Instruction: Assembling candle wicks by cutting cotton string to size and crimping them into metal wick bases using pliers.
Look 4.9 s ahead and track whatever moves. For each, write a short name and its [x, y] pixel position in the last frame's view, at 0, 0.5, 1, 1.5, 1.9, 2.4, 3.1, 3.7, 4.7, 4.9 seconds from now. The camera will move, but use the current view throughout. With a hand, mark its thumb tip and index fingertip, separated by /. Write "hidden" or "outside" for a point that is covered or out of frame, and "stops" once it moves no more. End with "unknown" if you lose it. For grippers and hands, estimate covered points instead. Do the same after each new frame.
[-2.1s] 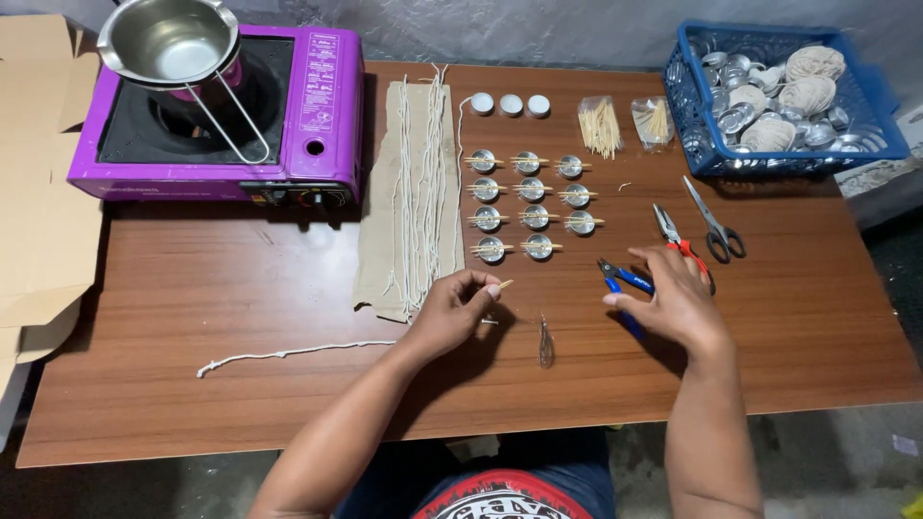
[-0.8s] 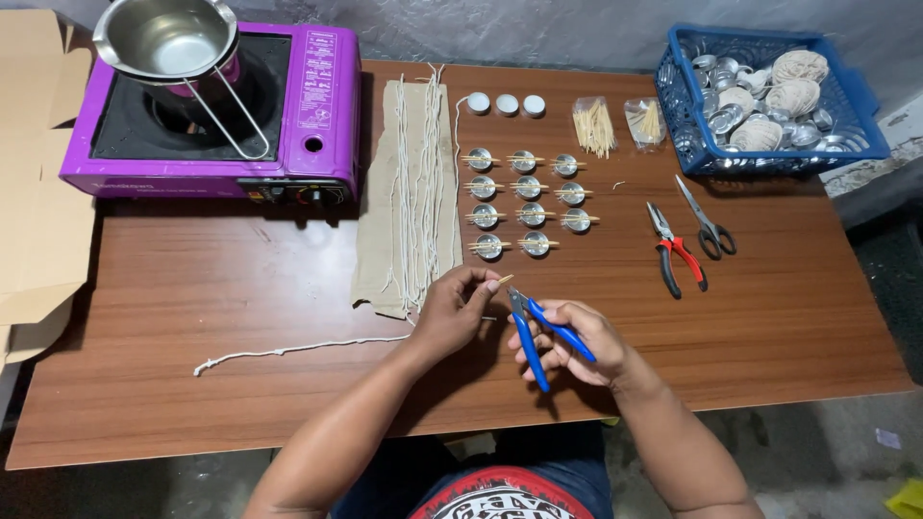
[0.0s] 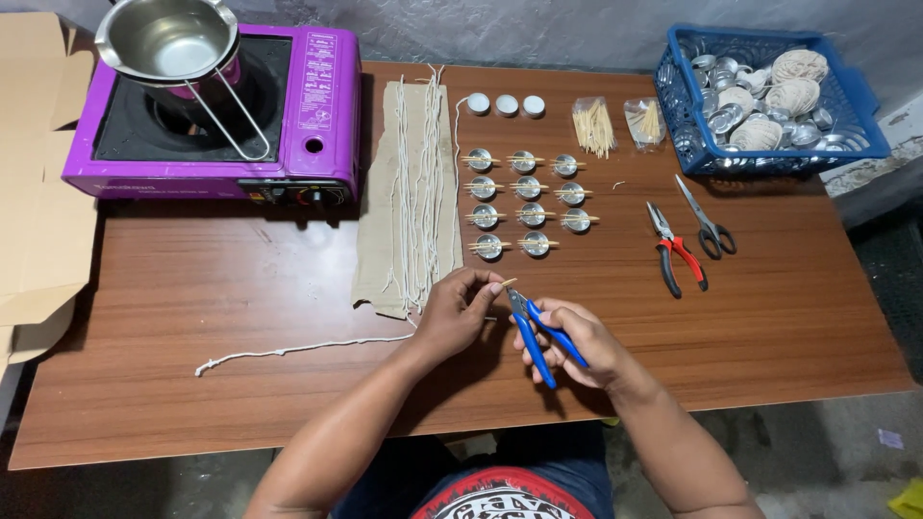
blue-handled flush cutters: [538, 326] [532, 334] [590, 286] [608, 276] stops
toothpick wick holder: [508, 283] [513, 289] [502, 281] [514, 305] [508, 308] [517, 295] [514, 297] [512, 301] [508, 311] [510, 310]
left hand: [498, 284]/[500, 280] [506, 292]/[507, 290] [495, 285]/[504, 286] [504, 308]/[510, 314] [501, 307]/[500, 311] [518, 300]/[513, 296] [512, 294]/[505, 294] [505, 307]/[506, 301] [500, 312]/[501, 313] [503, 316]/[502, 314]
right hand: [541, 317]/[520, 322] [537, 329]/[524, 333] [585, 297]/[594, 286] [563, 303]/[558, 275] [517, 311]/[514, 309] [526, 296]/[525, 300] [523, 302]/[520, 297] [514, 306]/[512, 302] [511, 315]/[512, 314] [513, 312]/[514, 311]

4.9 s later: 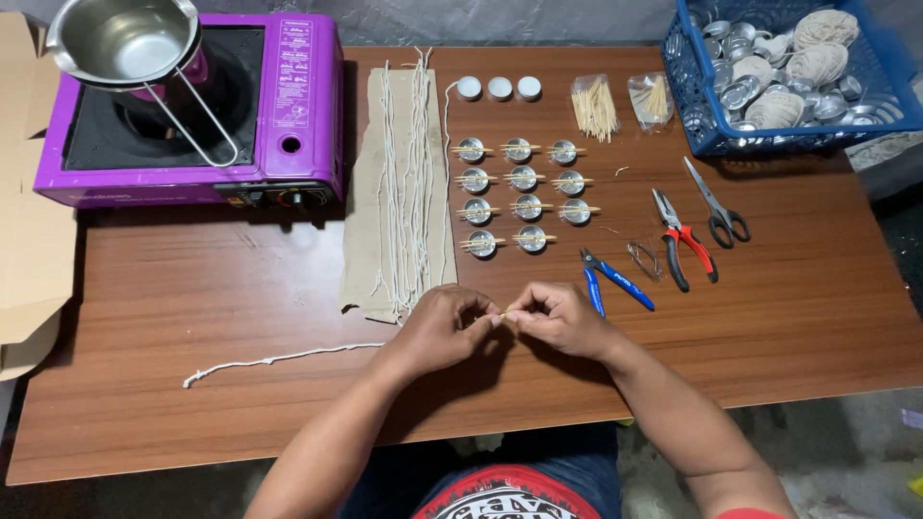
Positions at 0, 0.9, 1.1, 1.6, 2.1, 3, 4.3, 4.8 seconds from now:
red and black needle-nose pliers: [678, 235] [678, 235] [678, 235] [688, 231] [586, 286] [533, 291] [530, 296] [535, 321]
toothpick wick holder: [503, 316] [515, 306] [506, 290] [510, 288] [491, 280] [485, 277] [491, 274] [500, 314]
left hand: [495, 324]/[494, 321] [504, 314]/[503, 308] [495, 296]/[494, 295] [497, 297]/[501, 293] [486, 285]/[487, 278] [483, 289]/[487, 288] [482, 283]/[477, 281] [493, 323]/[493, 329]
right hand: [507, 318]/[508, 316] [529, 308]/[526, 304] [659, 241]/[682, 226] [679, 240]/[696, 250] [581, 322]/[600, 302] [533, 324]/[546, 306] [525, 325]/[544, 317] [532, 347]/[548, 331]

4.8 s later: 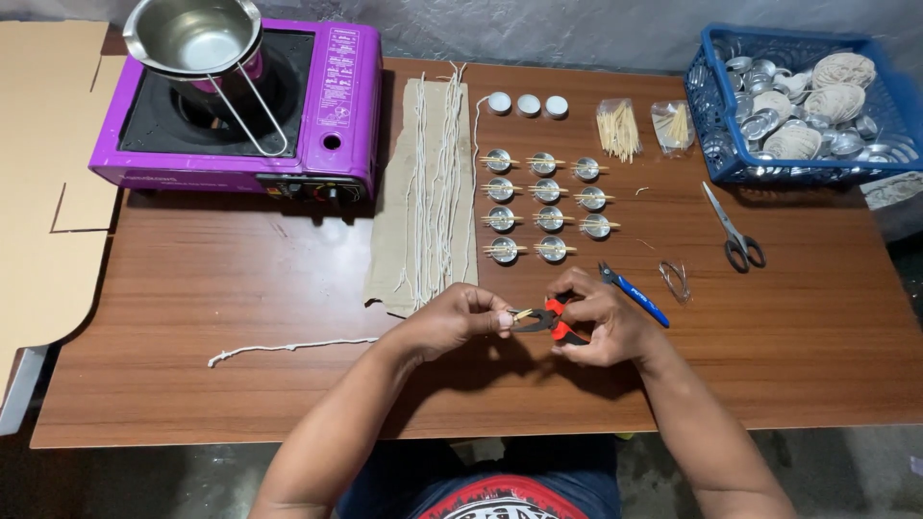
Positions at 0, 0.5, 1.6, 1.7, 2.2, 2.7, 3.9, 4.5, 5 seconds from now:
red and black needle-nose pliers: [557, 320] [556, 324] [554, 317] [554, 315] [553, 312] [556, 310] [552, 287] stops
toothpick wick holder: [521, 314] [521, 326] [517, 320] [517, 320] [516, 318] [517, 315] [512, 271] stops
left hand: [514, 322]/[513, 328] [516, 330]/[512, 336] [510, 326]/[507, 332] [511, 325]/[507, 331] [511, 326]/[508, 328] [513, 329]/[510, 329] [503, 281]/[502, 275] stops
right hand: [550, 347]/[567, 333] [548, 341]/[567, 337] [544, 342]/[558, 335] [545, 343]/[558, 334] [544, 336]/[558, 329] [551, 336]/[564, 328] [546, 319]/[561, 317] stops

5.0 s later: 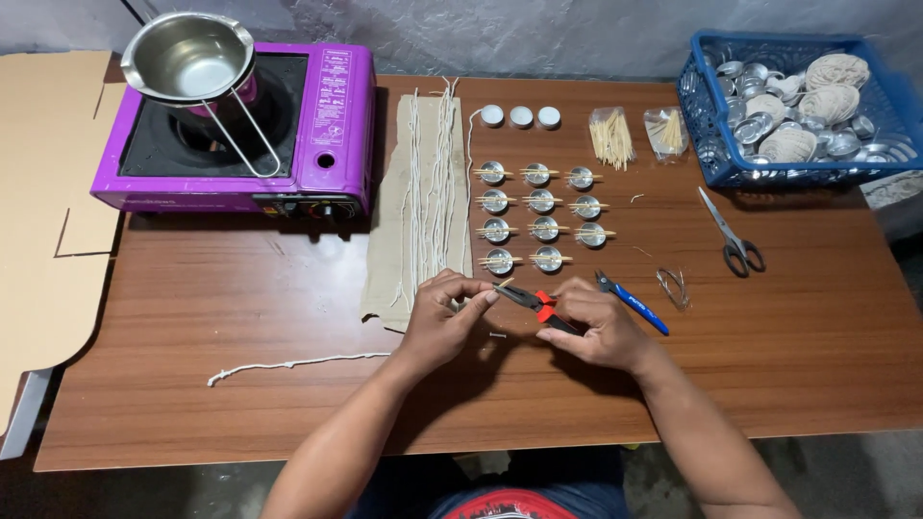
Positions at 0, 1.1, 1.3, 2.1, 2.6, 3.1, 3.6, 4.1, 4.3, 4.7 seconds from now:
red and black needle-nose pliers: [544, 306] [652, 230] [697, 229] stops
toothpick wick holder: [503, 284] [496, 277] [503, 281] [490, 304] [507, 329] [525, 313] [531, 302] [524, 310] [524, 315] [523, 324]
short white wick piece: [498, 334] [498, 334] [498, 334] [498, 334] [499, 335] [500, 336] [506, 305] [511, 308] [512, 314] [516, 327]
left hand: [495, 296]/[494, 288] [497, 293]/[498, 286] [497, 294]/[497, 291] [475, 310]/[482, 305] [498, 335]/[508, 305] [493, 335]/[490, 335] [493, 308]/[494, 304] [504, 313]/[494, 300] [508, 316]/[488, 306] [511, 327]/[483, 316]
right hand: [541, 333]/[559, 332] [649, 255]/[667, 261] [696, 244]/[706, 260] [680, 239]/[688, 231] [518, 328]/[513, 322] [543, 310]/[539, 309] [546, 301]/[543, 304] [539, 310]/[536, 311] [537, 314]/[535, 315] [533, 319]/[532, 322]

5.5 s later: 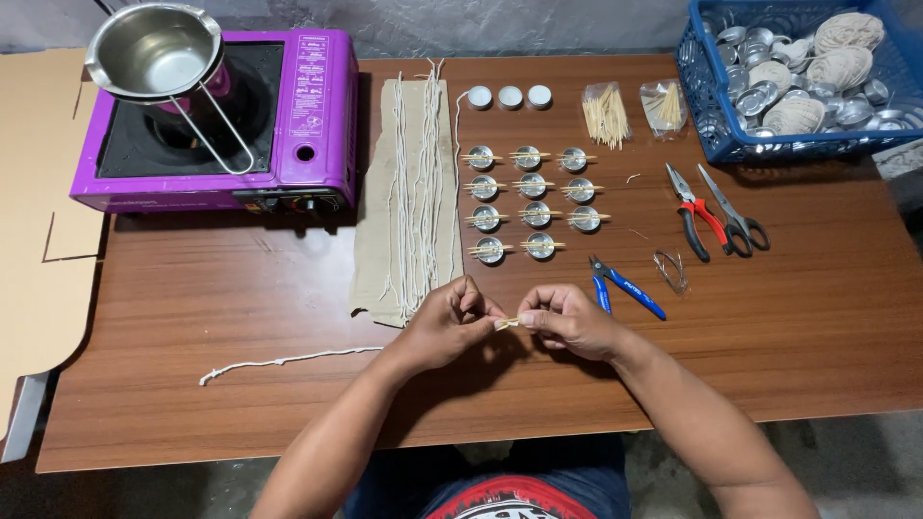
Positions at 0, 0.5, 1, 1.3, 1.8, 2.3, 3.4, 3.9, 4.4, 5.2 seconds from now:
red and black needle-nose pliers: [692, 208] [692, 208] [692, 208] [692, 208] [692, 208] [692, 208] [692, 208] [692, 208] [693, 211] [548, 294]
toothpick wick holder: [509, 323] [509, 325] [506, 324] [506, 327] [508, 304] [509, 302] [512, 306] [510, 298] [506, 294] [485, 267]
short white wick piece: [505, 324] [505, 327] [506, 325] [506, 328] [508, 305] [501, 303] [506, 308] [501, 301] [496, 297] [482, 268]
left hand: [500, 323]/[469, 310] [501, 324]/[468, 309] [502, 324]/[469, 307] [505, 330]/[474, 314] [494, 310]/[497, 295] [495, 307]/[495, 301] [498, 310]/[498, 307] [493, 303]/[491, 299] [489, 300]/[488, 296] [477, 283]/[477, 279]
right hand: [519, 319]/[521, 321] [518, 322]/[520, 324] [517, 321]/[520, 324] [517, 322]/[520, 324] [523, 305]/[521, 300] [523, 304]/[522, 298] [526, 307]/[523, 305] [615, 231]/[615, 228] [681, 224]/[701, 234] [583, 313]/[548, 306]

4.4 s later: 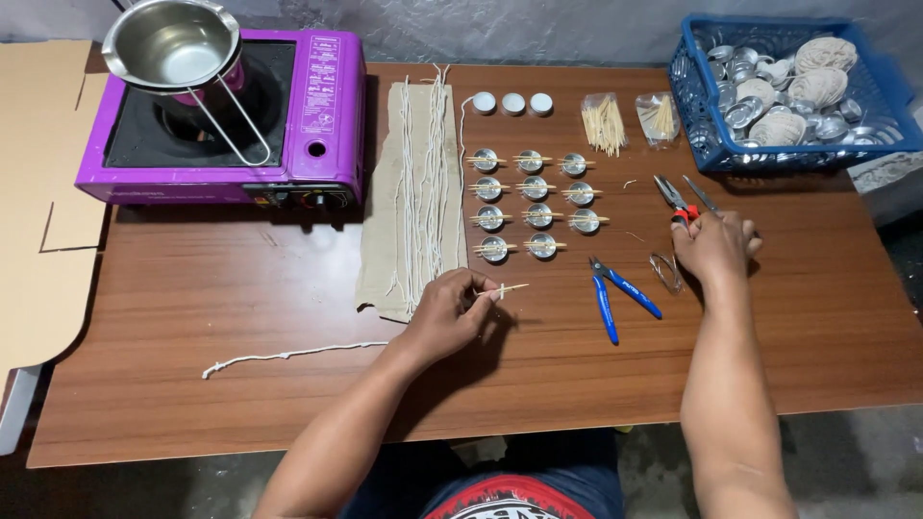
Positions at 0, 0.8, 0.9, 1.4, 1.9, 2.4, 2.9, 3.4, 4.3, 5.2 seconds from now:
red and black needle-nose pliers: [685, 215] [555, 286] [552, 289] [534, 296] stops
toothpick wick holder: [511, 288] [491, 262] [490, 260] [489, 263] [491, 265] [494, 263] stops
short white wick piece: [502, 291] [490, 262] stops
left hand: [495, 294]/[493, 291] [484, 277]/[483, 273] [478, 272]/[479, 269] [484, 280]/[485, 276] [484, 279]/[485, 275] [488, 281]/[489, 278] [490, 281]/[491, 277] [489, 280]/[490, 276] [486, 275]/[487, 272] [484, 274]/[485, 271]
right hand: [673, 228]/[691, 237] [587, 306]/[552, 299] [577, 324]/[574, 314] [539, 330]/[551, 317] [542, 324]/[558, 318] [542, 326]/[562, 322] [530, 329]/[553, 325] [531, 333]/[554, 327] [533, 332]/[552, 319] [537, 338]/[552, 324]

